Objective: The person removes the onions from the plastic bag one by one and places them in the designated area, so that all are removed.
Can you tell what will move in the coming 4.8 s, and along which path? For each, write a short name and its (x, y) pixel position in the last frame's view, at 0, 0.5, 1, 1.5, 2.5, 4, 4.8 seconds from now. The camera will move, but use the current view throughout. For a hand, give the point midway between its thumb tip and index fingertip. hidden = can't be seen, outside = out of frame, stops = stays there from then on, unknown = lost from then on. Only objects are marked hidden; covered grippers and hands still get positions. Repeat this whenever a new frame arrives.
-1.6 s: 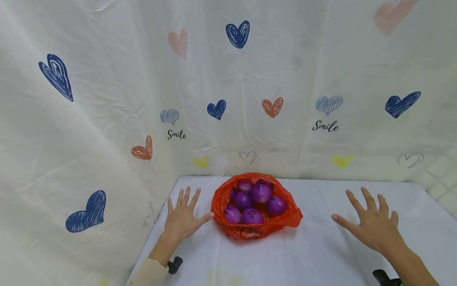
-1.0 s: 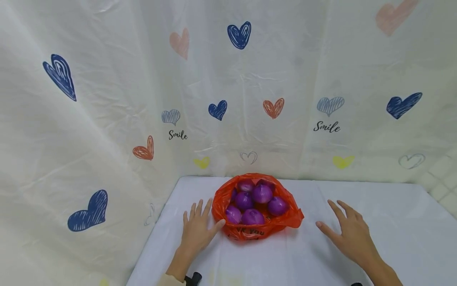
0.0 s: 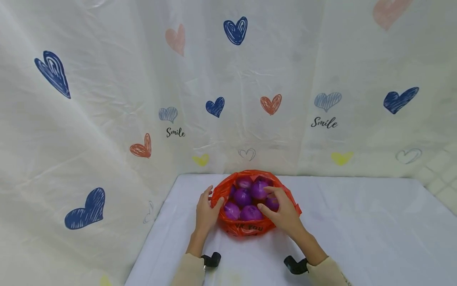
purple onion: (251, 214) (251, 214) (251, 214) (250, 216) (254, 209) (292, 187) (306, 186)
right hand: (268, 198) (257, 204) (255, 212) (254, 216) (256, 209) (296, 187) (311, 185)

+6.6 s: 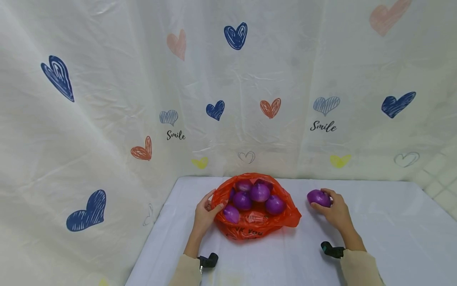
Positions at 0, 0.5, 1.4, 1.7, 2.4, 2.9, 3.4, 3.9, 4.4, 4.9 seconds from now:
right hand: (324, 197) (323, 195) (321, 192) (321, 193) (322, 194) (327, 192) (320, 180) (292, 181) (272, 192) (275, 197)

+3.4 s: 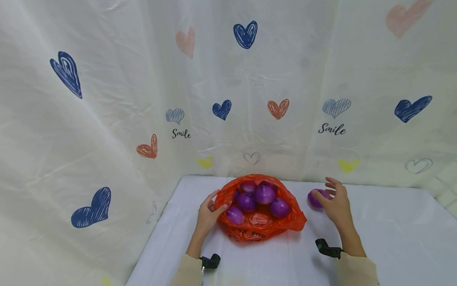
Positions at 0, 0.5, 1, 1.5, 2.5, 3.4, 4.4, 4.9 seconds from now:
purple onion: (280, 207) (280, 207) (280, 207) (279, 206) (278, 207) (279, 204) (288, 192) (295, 190)
right hand: (327, 184) (298, 184) (278, 195) (281, 200) (283, 206) (284, 204) (293, 193) (301, 190)

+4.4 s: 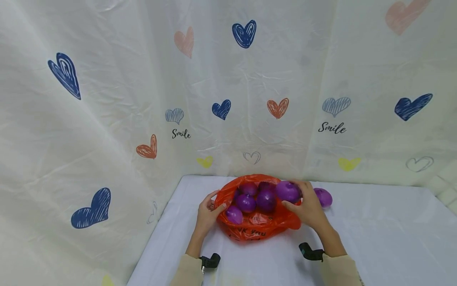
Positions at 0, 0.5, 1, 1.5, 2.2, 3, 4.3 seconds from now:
purple onion: (288, 191) (296, 189) (305, 188) (315, 187) (333, 189) (343, 196) (346, 204)
right hand: (293, 193) (301, 190) (310, 188) (321, 187) (338, 188) (350, 194) (354, 203)

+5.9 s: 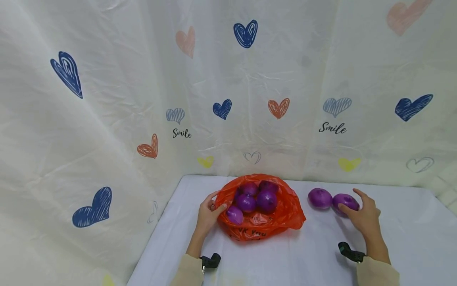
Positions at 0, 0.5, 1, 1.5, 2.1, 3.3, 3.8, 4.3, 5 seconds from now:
right hand: (356, 196) (342, 185) (311, 183) (285, 191) (269, 199) (270, 206) (271, 206) (271, 203) (272, 198)

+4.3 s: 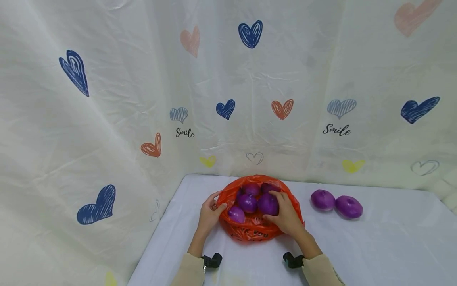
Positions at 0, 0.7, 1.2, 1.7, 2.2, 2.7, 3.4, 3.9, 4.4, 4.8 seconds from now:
purple onion: (268, 204) (271, 198) (276, 195) (282, 191) (290, 189) (298, 186) (320, 197) (347, 206) (372, 209) (379, 210)
right hand: (273, 204) (275, 199) (279, 195) (285, 192) (294, 188) (303, 186) (325, 197) (350, 206) (377, 206) (386, 207)

